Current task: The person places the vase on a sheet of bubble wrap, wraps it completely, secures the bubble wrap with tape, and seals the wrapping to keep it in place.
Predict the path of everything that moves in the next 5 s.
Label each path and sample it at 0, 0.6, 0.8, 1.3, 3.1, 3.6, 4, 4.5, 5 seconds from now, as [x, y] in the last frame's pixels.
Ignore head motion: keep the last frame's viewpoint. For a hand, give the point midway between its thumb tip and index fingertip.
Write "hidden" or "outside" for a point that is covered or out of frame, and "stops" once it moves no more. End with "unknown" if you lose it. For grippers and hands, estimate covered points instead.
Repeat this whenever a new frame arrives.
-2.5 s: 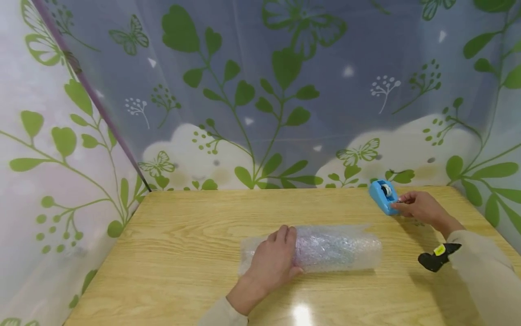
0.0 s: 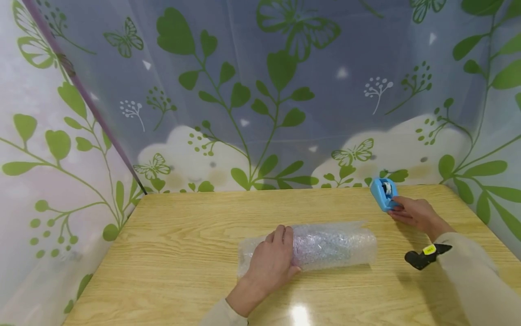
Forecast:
right hand: [384, 198] [388, 199] [388, 199] [386, 197] [395, 200] [389, 195] [392, 195] [388, 200] [393, 199]

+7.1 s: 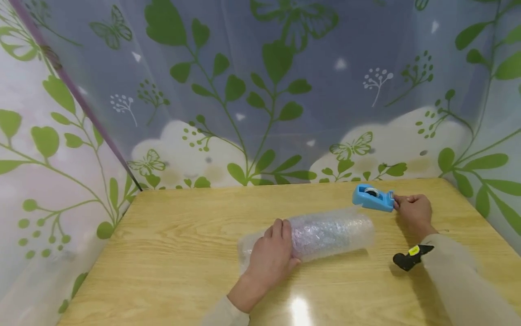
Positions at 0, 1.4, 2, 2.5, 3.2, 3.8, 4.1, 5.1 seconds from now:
strip of clear tape: hidden [334, 213] [312, 222] [311, 228] [310, 230] [308, 232] [309, 234] [312, 237]
left hand: [292, 239] [294, 236] [295, 237] [298, 236] [303, 238] [302, 239] [302, 240] [304, 242]

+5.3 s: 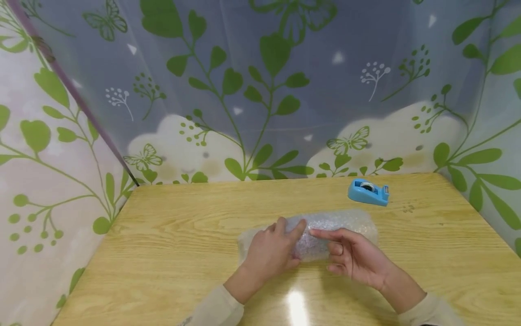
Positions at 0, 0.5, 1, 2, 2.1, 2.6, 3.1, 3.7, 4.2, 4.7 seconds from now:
right hand: [320, 227] [324, 230] [319, 227] [308, 227] [307, 228] [313, 233] [306, 215] [308, 218] stops

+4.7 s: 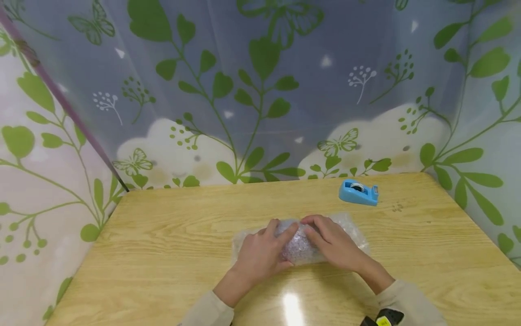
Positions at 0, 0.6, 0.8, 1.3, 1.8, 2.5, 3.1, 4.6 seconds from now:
right hand: [300, 222] [299, 223] [297, 226] [300, 226] [300, 222] [302, 221] [296, 224] [298, 237]

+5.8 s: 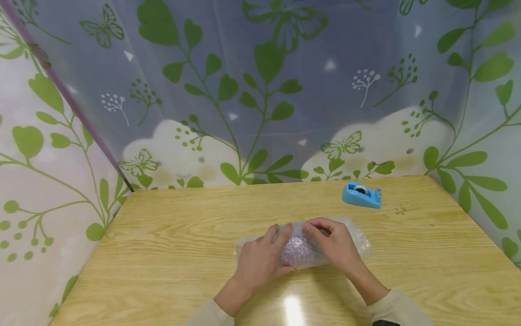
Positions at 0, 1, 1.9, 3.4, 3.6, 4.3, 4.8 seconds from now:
right hand: [301, 223] [296, 227] [298, 225] [301, 221] [304, 217] [301, 229] [298, 237]

